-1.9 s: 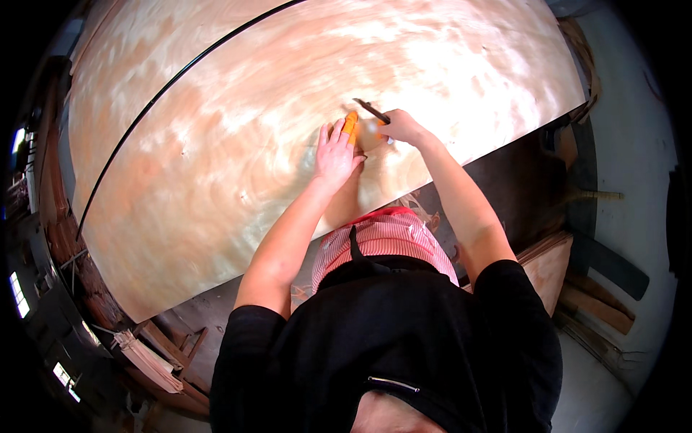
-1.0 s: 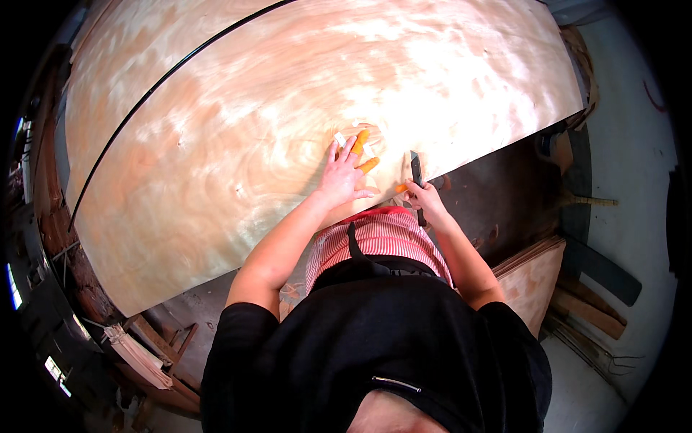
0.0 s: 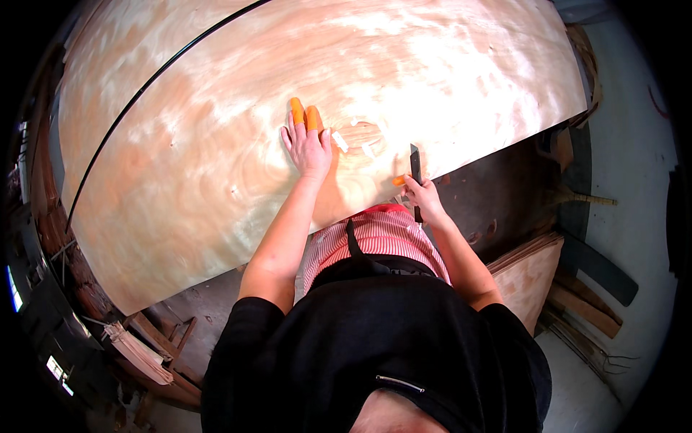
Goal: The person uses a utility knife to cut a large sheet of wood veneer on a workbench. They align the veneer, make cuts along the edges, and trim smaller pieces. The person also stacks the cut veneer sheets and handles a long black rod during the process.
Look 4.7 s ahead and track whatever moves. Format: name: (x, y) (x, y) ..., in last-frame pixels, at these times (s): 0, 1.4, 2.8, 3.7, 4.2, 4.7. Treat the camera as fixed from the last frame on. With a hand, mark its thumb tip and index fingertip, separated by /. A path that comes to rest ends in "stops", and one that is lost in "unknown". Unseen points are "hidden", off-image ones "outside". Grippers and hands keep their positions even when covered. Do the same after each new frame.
black utility knife: (416, 176) (380, 127) (371, 116) (364, 118) stops
left hand: (327, 131)/(311, 112) (335, 167)/(317, 142) (334, 169)/(327, 164) (339, 153)/(335, 150) (341, 156)/(334, 150) (333, 147)/(327, 143)
right hand: (407, 176)/(402, 181) (367, 131)/(364, 132) (360, 126)/(362, 129) (357, 128)/(357, 133) stops

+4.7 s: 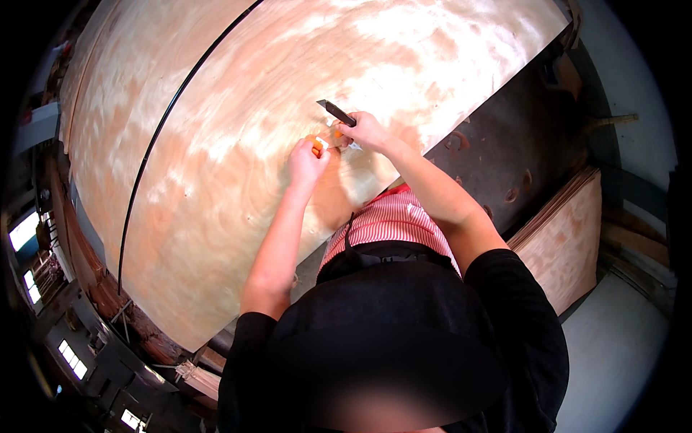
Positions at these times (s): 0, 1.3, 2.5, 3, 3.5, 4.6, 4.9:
black utility knife: (339, 115) (330, 123) (330, 122) (329, 122) (329, 121) (347, 162) (347, 165)
small white tape strip: (322, 144) (304, 142) (314, 147) stops
left hand: (324, 151)/(317, 149) (303, 149)/(298, 151) (317, 165)/(310, 159) (326, 170)/(308, 147) (332, 174)/(316, 152) (313, 140)/(278, 131) (314, 140)/(279, 131)
right hand: (338, 127)/(339, 129) (330, 137)/(337, 124) (331, 138)/(334, 122) (328, 138)/(336, 122) (329, 138)/(337, 123) (355, 171)/(362, 161) (356, 174)/(364, 165)

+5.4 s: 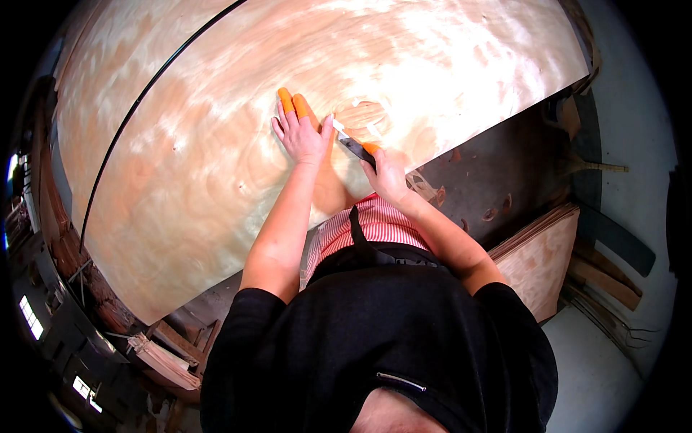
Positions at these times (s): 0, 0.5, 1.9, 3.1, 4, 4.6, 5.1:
black utility knife: (358, 149) (357, 149) (411, 165) (365, 200) hidden hidden (167, 301)
left hand: (332, 117)/(297, 98) (332, 117)/(297, 97) (382, 111)/(362, 75) (217, 195)/(192, 192) (288, 309)/(279, 302) (256, 330)/(255, 324) (222, 346)/(222, 342)
right hand: (365, 163)/(372, 151) (365, 163)/(372, 151) (412, 175)/(416, 162) (369, 210)/(369, 194) (335, 261)/(330, 247) (270, 284)/(270, 276) (169, 301)/(168, 300)

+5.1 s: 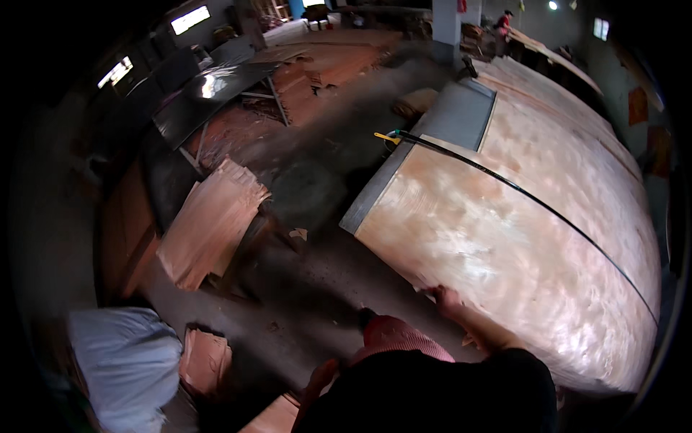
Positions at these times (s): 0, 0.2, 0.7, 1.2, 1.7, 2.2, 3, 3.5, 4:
black utility knife: (432, 292) (412, 248) (398, 226) (392, 230) (388, 216) (422, 155) (375, 280) (367, 249) (368, 235)
large wood veneer sheet: (517, 244) (517, 244) (517, 244) (517, 244) (517, 244) (492, 182) (501, 239) (488, 246) (505, 257)
long black rod: (536, 201) (536, 201) (536, 201) (536, 201) (536, 201) (489, 183) (484, 216) (379, 196) (350, 223)
left hand: (338, 367)/(338, 364) (302, 350)/(302, 350) (263, 256)/(262, 257) (296, 188)/(298, 188) (379, 150)/(386, 142) (381, 169)/(385, 168) (357, 194)/(358, 195) (368, 196)/(369, 199) (347, 190)/(353, 203)
right hand: (439, 297)/(431, 293) (410, 247)/(403, 240) (402, 226)/(404, 220) (395, 226)/(402, 220) (387, 212)/(404, 211) (422, 157)/(426, 156) (370, 271)/(377, 271) (365, 240)/(370, 243) (366, 225)/(370, 231)

